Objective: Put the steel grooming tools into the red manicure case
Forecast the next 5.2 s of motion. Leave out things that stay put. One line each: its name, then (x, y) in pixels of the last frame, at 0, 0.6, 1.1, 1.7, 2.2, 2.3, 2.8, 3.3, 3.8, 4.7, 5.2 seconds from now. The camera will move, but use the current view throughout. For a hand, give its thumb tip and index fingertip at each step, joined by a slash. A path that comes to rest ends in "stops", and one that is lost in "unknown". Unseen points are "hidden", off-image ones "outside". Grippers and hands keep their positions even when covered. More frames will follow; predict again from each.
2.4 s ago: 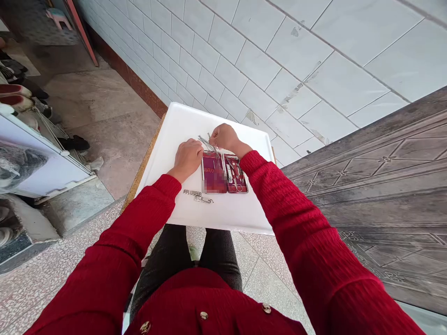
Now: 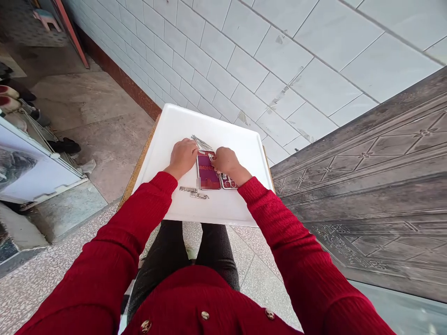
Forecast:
thin steel pick: (213, 162) (211, 156) (201, 143) (202, 145) hidden hidden hidden hidden hidden hidden hidden
left hand: (194, 150)/(198, 157) (194, 150)/(198, 158) (195, 150)/(199, 156) (194, 150)/(198, 157) (194, 149)/(198, 152) (194, 148)/(198, 151) (194, 147)/(197, 150) (197, 146)/(197, 149) (203, 149)/(201, 146) (198, 148)/(197, 148) (197, 149)/(198, 148)
right hand: (215, 164)/(212, 167) (213, 160)/(212, 165) (202, 143)/(202, 142) (213, 156)/(211, 156) (210, 152)/(209, 156) (211, 152)/(209, 155) (216, 155)/(212, 160) (220, 156)/(212, 155) (231, 152)/(221, 151) (232, 155)/(226, 153) (237, 151)/(230, 151)

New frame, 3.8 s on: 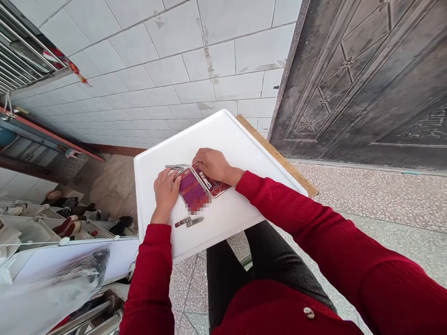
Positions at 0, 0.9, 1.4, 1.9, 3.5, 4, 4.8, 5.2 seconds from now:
slim steel pick: (198, 169) (203, 163) (205, 157) (210, 150) hidden (209, 152) (209, 152) hidden
steel tweezers: hidden hidden hidden hidden (205, 164) (220, 145) (218, 150) (218, 150)
right hand: (200, 162)/(193, 167) (207, 160)/(203, 161) (209, 153)/(205, 156) (212, 147)/(211, 150) (206, 158)/(208, 157) (222, 139)/(224, 140) (210, 187)/(217, 191) (210, 183)/(216, 183)

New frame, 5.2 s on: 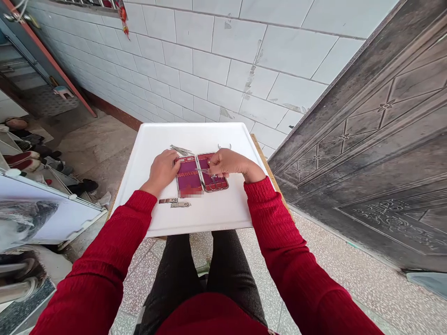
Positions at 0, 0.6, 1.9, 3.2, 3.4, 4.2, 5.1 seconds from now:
small steel scissors: (213, 180) (213, 180) (212, 182) (229, 170) stops
steel nail clipper: (212, 170) (222, 149) stops
left hand: (178, 160)/(181, 163) (178, 160)/(180, 164) (179, 161)/(181, 164) (179, 161)/(182, 163) (179, 161)/(182, 164) (180, 164)/(190, 159) (180, 162)/(188, 159)
right hand: (211, 174)/(217, 175) (222, 149)/(225, 153) (223, 184)/(224, 185) (218, 164)/(220, 165) (218, 163)/(220, 164) (215, 156)/(218, 159) (221, 160)/(222, 164)

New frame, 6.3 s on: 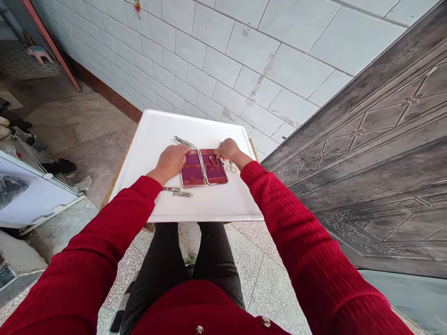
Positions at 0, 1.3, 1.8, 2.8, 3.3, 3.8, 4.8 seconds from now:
left hand: (184, 155)/(192, 153) (169, 150)/(173, 152) (171, 151)/(175, 154) (182, 158)/(182, 156) stops
right hand: (214, 155)/(216, 155) (189, 168)/(187, 174) (200, 161)/(198, 165) (205, 157)/(201, 153) (204, 157)/(200, 153) (197, 150)/(192, 148) (187, 144)/(184, 146)

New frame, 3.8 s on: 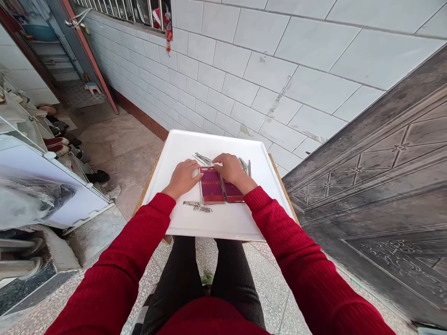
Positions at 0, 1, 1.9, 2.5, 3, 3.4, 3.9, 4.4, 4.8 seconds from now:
right hand: (216, 164)/(212, 163) (207, 159)/(204, 161) (209, 162)/(200, 162) (210, 162)/(201, 162) (204, 160)/(201, 162) (200, 158)/(201, 160) (202, 159)/(201, 160) (203, 155)/(202, 156) (207, 168)/(203, 159)

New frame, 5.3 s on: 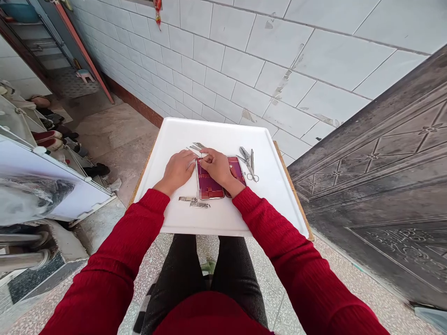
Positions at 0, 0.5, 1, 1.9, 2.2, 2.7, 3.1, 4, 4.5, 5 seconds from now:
right hand: (203, 162)/(198, 154) (202, 162)/(197, 158) (205, 160)/(196, 159) (203, 163)/(197, 165) (210, 158)/(203, 157) (208, 153)/(204, 156) (210, 150)/(205, 152) (211, 150)/(208, 152) (209, 150)/(207, 153) (212, 145)/(208, 148)

